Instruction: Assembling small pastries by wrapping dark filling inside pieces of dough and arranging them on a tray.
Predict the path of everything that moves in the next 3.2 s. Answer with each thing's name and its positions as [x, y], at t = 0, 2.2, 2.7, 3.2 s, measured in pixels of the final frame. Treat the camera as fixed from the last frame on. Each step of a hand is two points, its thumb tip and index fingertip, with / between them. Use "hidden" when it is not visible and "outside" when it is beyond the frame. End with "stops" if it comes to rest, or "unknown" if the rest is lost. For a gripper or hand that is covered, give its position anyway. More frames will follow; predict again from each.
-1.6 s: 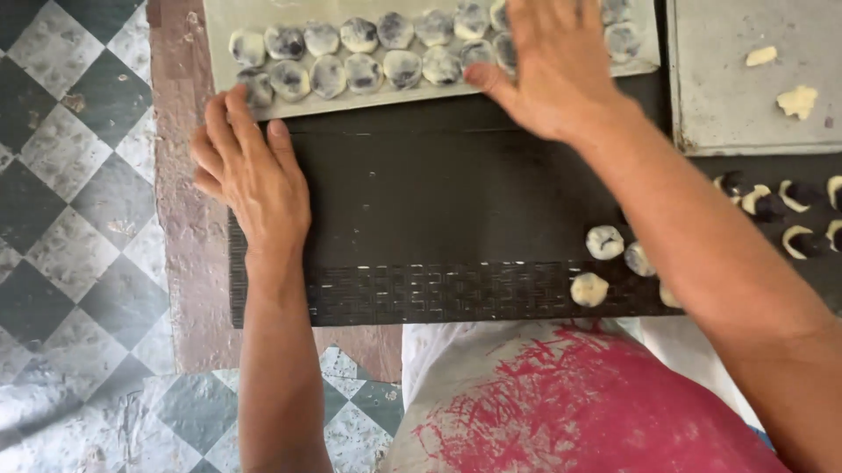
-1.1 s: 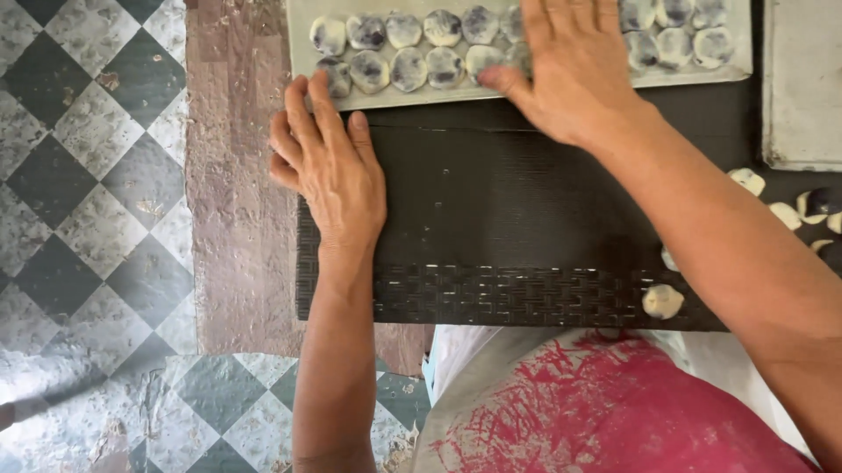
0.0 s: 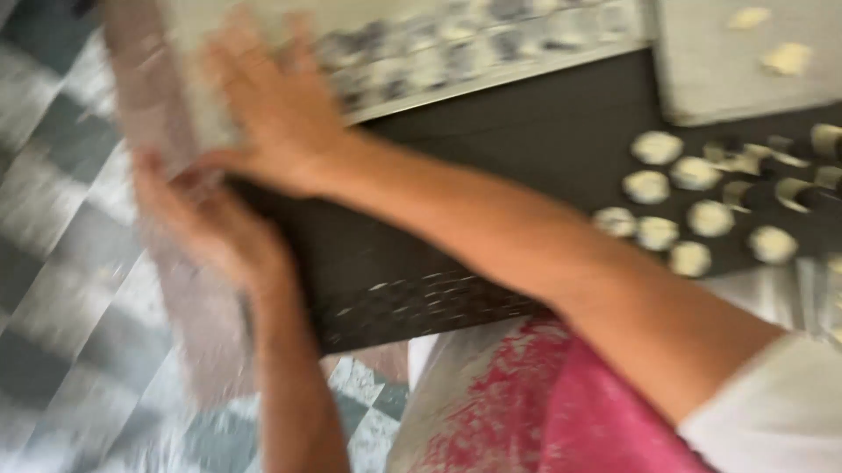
large greased baking tray: [395, 26] outside stops
round filled pastry: [614, 223] outside outside outside
round filled pastry: [657, 147] outside outside outside
left hand: [196, 183]/[146, 162] outside outside outside
right hand: [198, 172]/[202, 63] outside outside unknown

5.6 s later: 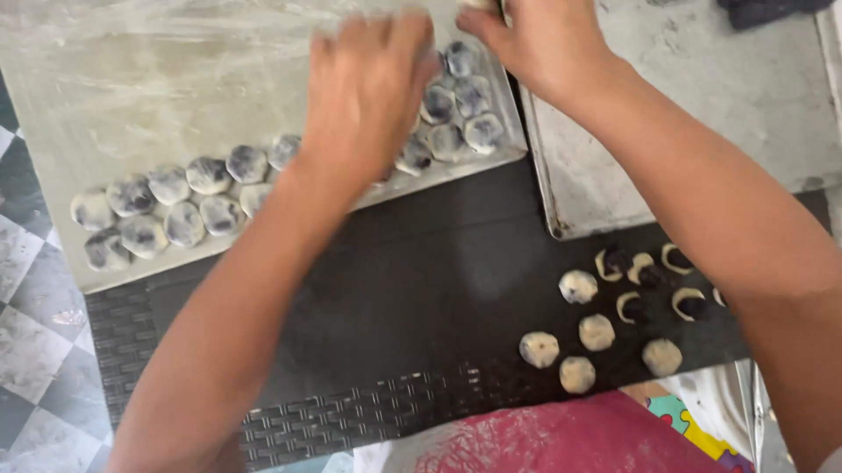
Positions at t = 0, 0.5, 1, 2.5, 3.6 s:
round filled pastry: [476, 5] [459, 16] [462, 22] hidden [444, 3]
round filled pastry: [578, 286] [578, 286] [578, 286] [578, 286] outside
round filled pastry: [538, 348] [538, 348] [538, 348] [538, 348] outside
right hand: [468, 34]/[486, 26] [453, 7]/outside outside unknown

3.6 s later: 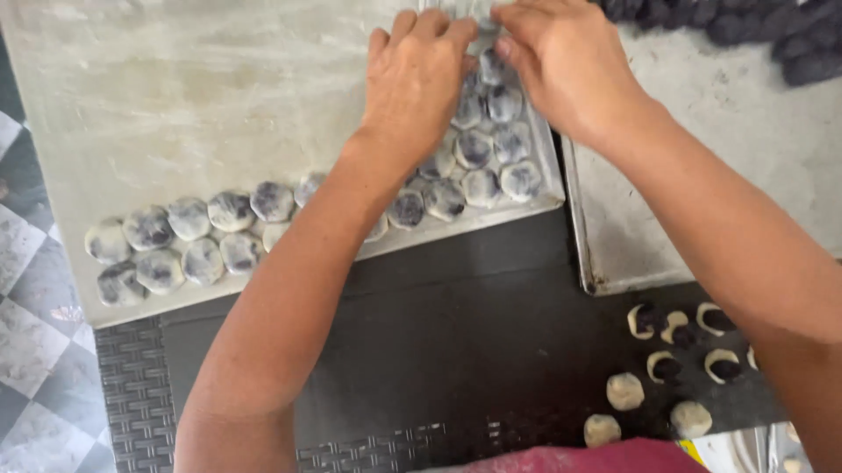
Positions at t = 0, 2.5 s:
left hand: [470, 67]/[465, 45] [566, 291]/[566, 286]

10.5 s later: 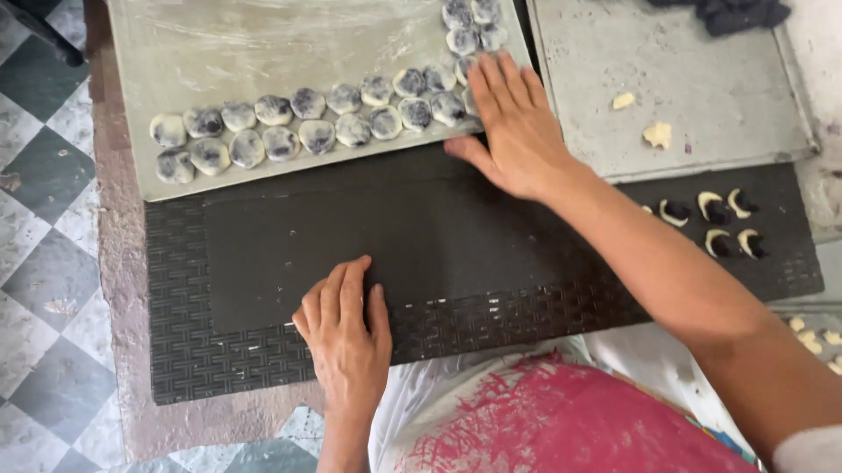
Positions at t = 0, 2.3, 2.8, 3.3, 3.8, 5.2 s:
dough piece with dark filling: [616, 210] [616, 210] [622, 218] [616, 223] [609, 228] [556, 255]
left hand: [374, 289]/[368, 264] [476, 240]/[489, 222] [632, 225]/[646, 213] [624, 220]/[622, 214] [625, 237]/[603, 246] [565, 267]/[554, 250]
right hand: [446, 144]/[470, 73] [656, 92]/[634, 85] [645, 201]/[645, 193] [636, 238]/[624, 232] [631, 254]/[652, 222] [582, 265]/[583, 248]

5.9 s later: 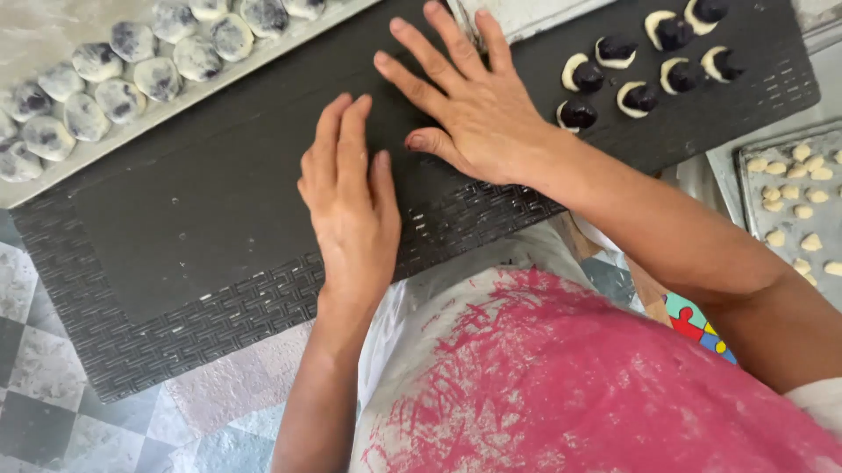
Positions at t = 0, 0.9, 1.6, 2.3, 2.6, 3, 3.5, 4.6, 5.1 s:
dough piece with dark filling: [575, 116] [583, 127] [491, 153] [428, 204] [411, 187] [400, 188] [399, 193] [471, 147] hidden
dough piece with dark filling: [581, 74] [581, 74] [581, 74] [581, 74] [581, 74] [581, 74] [581, 74] [608, 52] [578, 69]
left hand: [376, 154]/[367, 104] [580, 139]/[584, 118] [499, 163]/[492, 160] [423, 183]/[438, 191] [397, 186]/[389, 119] [387, 192]/[385, 189] [382, 203]/[377, 170] [599, 90]/[601, 57] [582, 77]/[581, 59]
right hand: [401, 141]/[379, 58] [584, 99]/[592, 101] [499, 186]/[499, 138] [428, 219]/[419, 205] [398, 199]/[399, 180] [404, 196]/[412, 190] [396, 202]/[402, 191] [601, 21]/[594, 16] [599, 67]/[598, 72]

